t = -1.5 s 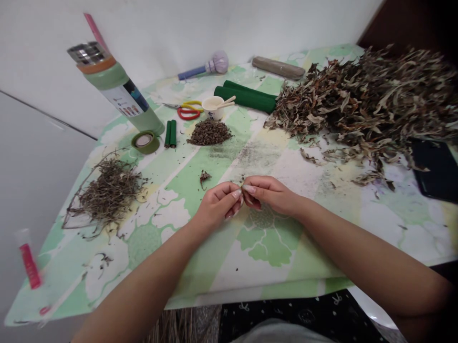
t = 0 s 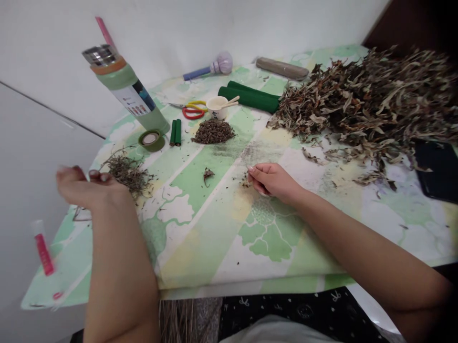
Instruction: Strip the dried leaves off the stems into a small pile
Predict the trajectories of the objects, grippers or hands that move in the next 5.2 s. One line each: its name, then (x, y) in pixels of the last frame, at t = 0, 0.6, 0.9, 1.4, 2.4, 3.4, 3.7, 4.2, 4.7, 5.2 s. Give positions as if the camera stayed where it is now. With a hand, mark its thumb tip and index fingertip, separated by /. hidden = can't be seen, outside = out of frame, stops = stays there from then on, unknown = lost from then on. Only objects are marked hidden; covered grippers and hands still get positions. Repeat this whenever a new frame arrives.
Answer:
small dried stem with leaf bits: (248, 174) (246, 172) (243, 175) (239, 175) (246, 165) (239, 172) (237, 173) hidden hidden hidden
left hand: (58, 160)/(81, 171) (237, 177)/(235, 175) (242, 180)/(240, 184) (237, 176)/(236, 185) unknown
right hand: (246, 167)/(251, 182) (245, 166)/(249, 183) (242, 172)/(249, 189) (241, 172)/(245, 188) (247, 164)/(248, 183) (242, 170)/(245, 188) (241, 173)/(248, 185) (247, 175)/(247, 174) (239, 185)/(247, 178) (250, 169)/(242, 170)

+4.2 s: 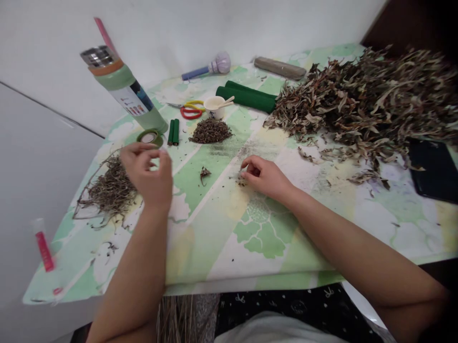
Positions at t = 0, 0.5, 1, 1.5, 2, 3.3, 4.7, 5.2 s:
right hand: (242, 174)/(243, 173) (235, 183)/(244, 177) (245, 168)/(238, 169) (245, 165)/(246, 167) (246, 169)/(235, 159) (243, 142)/(231, 148) unknown

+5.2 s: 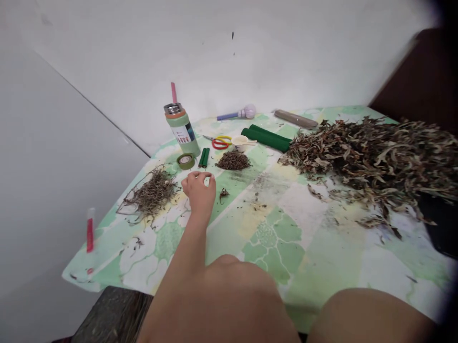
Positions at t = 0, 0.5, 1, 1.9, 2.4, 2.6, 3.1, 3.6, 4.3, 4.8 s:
dark curled dried leaf sprig: (223, 194) (226, 193) (254, 192) (253, 196) stops
left hand: (214, 176)/(213, 177) (228, 197)/(225, 194) (260, 195)/(253, 191) (258, 200)/(255, 199) (259, 202)/(256, 199) (257, 200)/(255, 196) (258, 201)/(257, 204) (254, 199)/(252, 203) stops

